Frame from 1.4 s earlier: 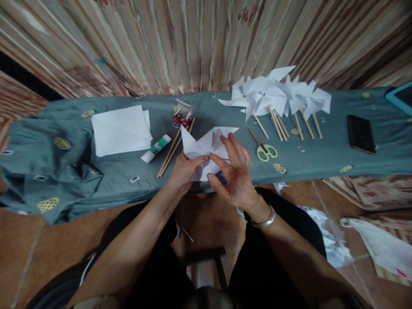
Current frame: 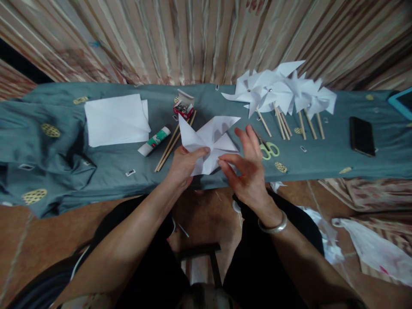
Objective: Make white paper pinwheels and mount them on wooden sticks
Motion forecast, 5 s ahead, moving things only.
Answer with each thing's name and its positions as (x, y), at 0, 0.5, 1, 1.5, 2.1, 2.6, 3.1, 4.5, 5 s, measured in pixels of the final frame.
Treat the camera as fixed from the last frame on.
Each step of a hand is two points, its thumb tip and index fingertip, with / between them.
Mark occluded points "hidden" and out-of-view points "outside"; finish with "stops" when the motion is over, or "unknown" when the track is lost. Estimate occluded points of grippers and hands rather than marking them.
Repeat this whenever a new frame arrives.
white paper pinwheel: (209, 148) (212, 149) (212, 149) (213, 150) (213, 150) (211, 149) (214, 154) (217, 160) (215, 159)
left hand: (213, 149)/(209, 145) (215, 151)/(209, 146) (216, 151)/(209, 145) (216, 151)/(210, 145) (216, 151)/(209, 146) (213, 151)/(209, 146) (217, 157)/(211, 151) (221, 162)/(213, 149) (218, 161)/(211, 149)
right hand: (222, 163)/(216, 159) (220, 156)/(215, 146) (220, 156)/(215, 146) (221, 156)/(215, 150) (221, 155)/(219, 157) (231, 152)/(234, 135) (225, 153)/(233, 138) (219, 161)/(223, 164) (217, 161)/(221, 165)

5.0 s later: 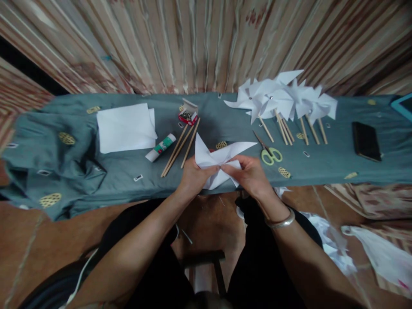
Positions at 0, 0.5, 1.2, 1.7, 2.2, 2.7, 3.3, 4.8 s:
white paper pinwheel: (219, 164) (208, 153) (112, 114) (112, 115) (116, 115) (121, 116) (120, 116) (112, 114)
left hand: (222, 166)/(214, 154) (209, 155)/(202, 148) (121, 116)/(113, 112) (120, 118)/(113, 114) (123, 118)/(115, 115) (127, 117)/(120, 115) (126, 117)/(121, 118) (121, 117)/(113, 117)
right hand: (221, 166)/(225, 169) (227, 144)/(222, 151) (185, 113)/(184, 115) (186, 116)/(190, 121) (187, 116)/(189, 121) (184, 115)/(188, 121) (184, 115)/(187, 121) (179, 116)/(182, 118)

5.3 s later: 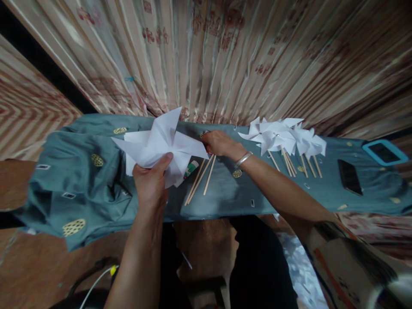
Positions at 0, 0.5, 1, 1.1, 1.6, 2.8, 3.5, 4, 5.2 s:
white paper pinwheel: (166, 149) (168, 149) (169, 149) (169, 149) (169, 149) (222, 160) (231, 165) (240, 172) (245, 177)
small metal thumbtack: hidden hidden hidden hidden hidden (241, 182) hidden hidden (249, 180)
left hand: (174, 153)/(163, 148) (175, 153)/(165, 152) (177, 153)/(167, 151) (177, 153)/(167, 151) (177, 154)/(167, 152) (226, 163)/(217, 160) (234, 168)/(226, 164) (242, 175)/(235, 166) (251, 180)/(243, 177)
right hand: (206, 145)/(206, 146) (208, 146)/(206, 146) (210, 146)/(206, 147) (209, 146)/(206, 147) (213, 145)/(208, 144) (243, 184)/(239, 184) (256, 182)/(253, 183) (257, 186)/(257, 188) (250, 182)/(250, 183)

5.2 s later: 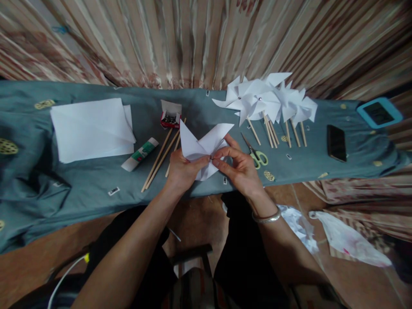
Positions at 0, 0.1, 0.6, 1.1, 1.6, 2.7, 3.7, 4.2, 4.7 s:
right hand: (212, 160)/(213, 160) (212, 160)/(213, 161) (212, 160)/(213, 161) (211, 160)/(212, 161) (210, 159)/(211, 161) (211, 161)/(215, 158) (211, 160)/(222, 137) (211, 160)/(220, 140) (211, 159)/(220, 142)

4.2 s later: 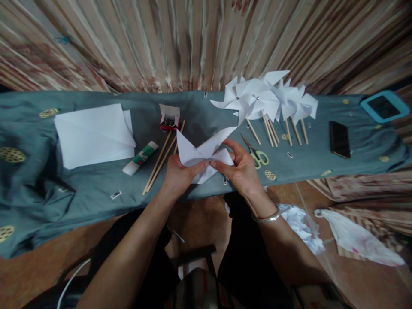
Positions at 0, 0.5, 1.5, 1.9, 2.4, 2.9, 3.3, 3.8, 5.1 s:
right hand: (209, 162)/(218, 141) (209, 161)/(218, 143) (208, 162)/(215, 145) (208, 162)/(214, 147) (208, 163)/(213, 149) (207, 163)/(213, 151) (206, 163)/(212, 152) (205, 163)/(211, 155) (204, 164)/(209, 156)

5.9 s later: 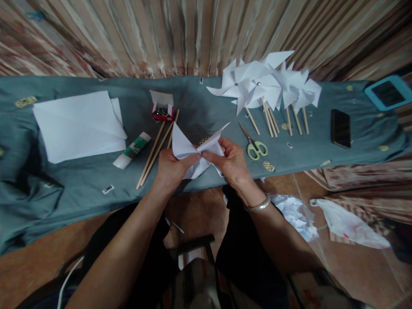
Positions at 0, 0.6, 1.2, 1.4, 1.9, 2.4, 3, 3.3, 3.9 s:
white paper pinwheel: (201, 154) (200, 153) (199, 154) (200, 154) (203, 151) (212, 155) (212, 160) (223, 153) (243, 161)
wooden stick: (170, 140) (170, 140) (170, 140) (170, 140) (170, 140) (170, 133) (188, 139) (197, 145) (209, 160)
left hand: (202, 155)/(196, 150) (200, 154)/(194, 151) (202, 156)/(194, 151) (202, 156)/(193, 152) (190, 146)/(194, 147) (166, 150)/(171, 143) (181, 154)/(183, 153) (192, 159)/(192, 161) (197, 172)/(201, 173)
right hand: (200, 154)/(206, 144) (201, 154)/(208, 143) (200, 156)/(207, 148) (201, 156)/(207, 147) (206, 152)/(215, 145) (217, 157)/(223, 149) (219, 165)/(223, 152) (236, 163)/(236, 150) (252, 164)/(259, 143)

